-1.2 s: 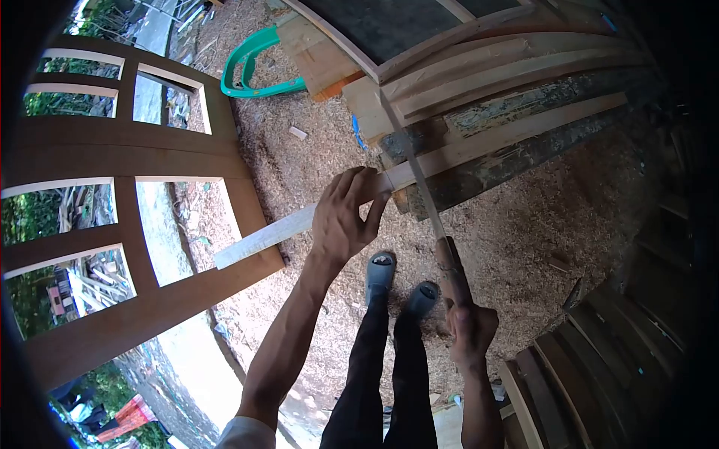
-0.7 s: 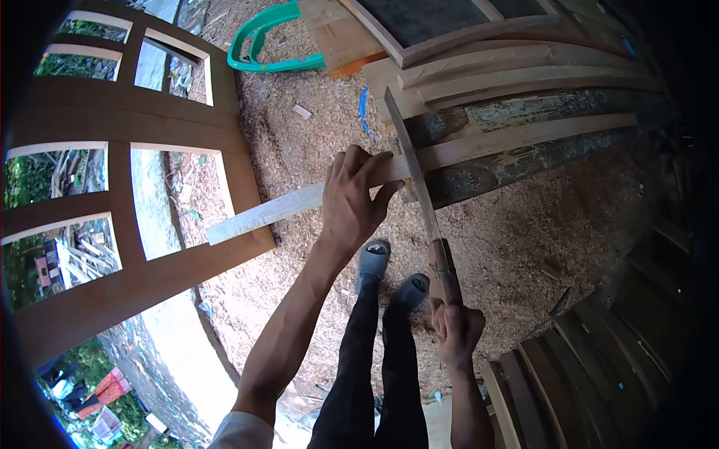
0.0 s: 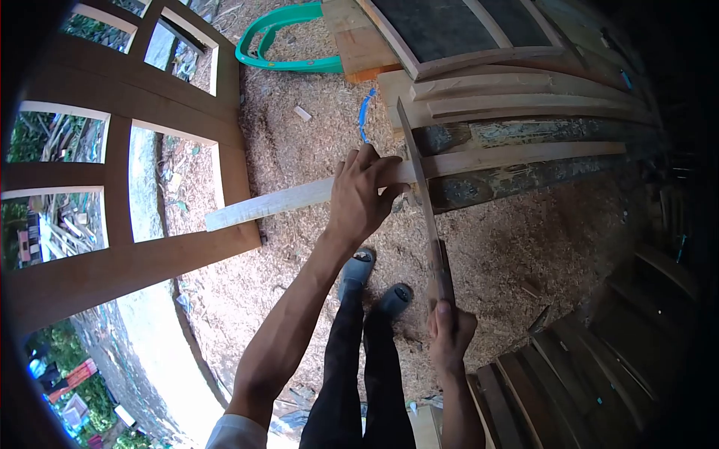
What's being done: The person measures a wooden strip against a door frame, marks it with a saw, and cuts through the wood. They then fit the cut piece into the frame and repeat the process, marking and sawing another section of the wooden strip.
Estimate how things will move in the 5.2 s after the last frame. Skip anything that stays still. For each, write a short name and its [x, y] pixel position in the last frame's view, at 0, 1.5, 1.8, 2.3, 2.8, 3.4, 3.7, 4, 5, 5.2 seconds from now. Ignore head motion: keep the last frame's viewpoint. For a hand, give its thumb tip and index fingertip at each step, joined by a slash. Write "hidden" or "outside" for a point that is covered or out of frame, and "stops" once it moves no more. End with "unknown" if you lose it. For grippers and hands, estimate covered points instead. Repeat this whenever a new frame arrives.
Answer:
hand saw with wooden handle: [430, 224] [430, 225] [422, 195] [430, 220] [438, 258] [428, 206] [440, 268] [426, 208] [439, 260] [423, 190]
right hand: [441, 302]/[436, 332] [439, 303]/[434, 338] [427, 260]/[424, 300] [440, 300]/[437, 331] [443, 337]/[440, 361] [441, 279]/[440, 312] [442, 335]/[435, 347] [438, 272]/[434, 304] [440, 341]/[433, 355] [439, 265]/[438, 303]

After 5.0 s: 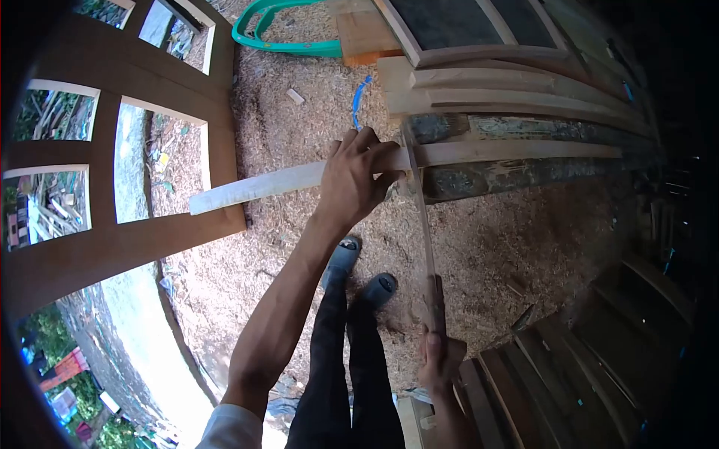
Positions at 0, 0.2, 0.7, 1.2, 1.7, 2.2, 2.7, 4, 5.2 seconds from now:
hand saw with wooden handle: [429, 253] [419, 178] [424, 212] [430, 251] [427, 228] [416, 168] [420, 212] [423, 251] [421, 209]
right hand: [427, 336]/[419, 350] [431, 257]/[427, 296] [427, 296]/[420, 321] [434, 336]/[431, 360] [432, 311]/[425, 339] [416, 225]/[417, 268] [422, 294]/[414, 315] [425, 313]/[421, 333] [422, 259]/[419, 291]

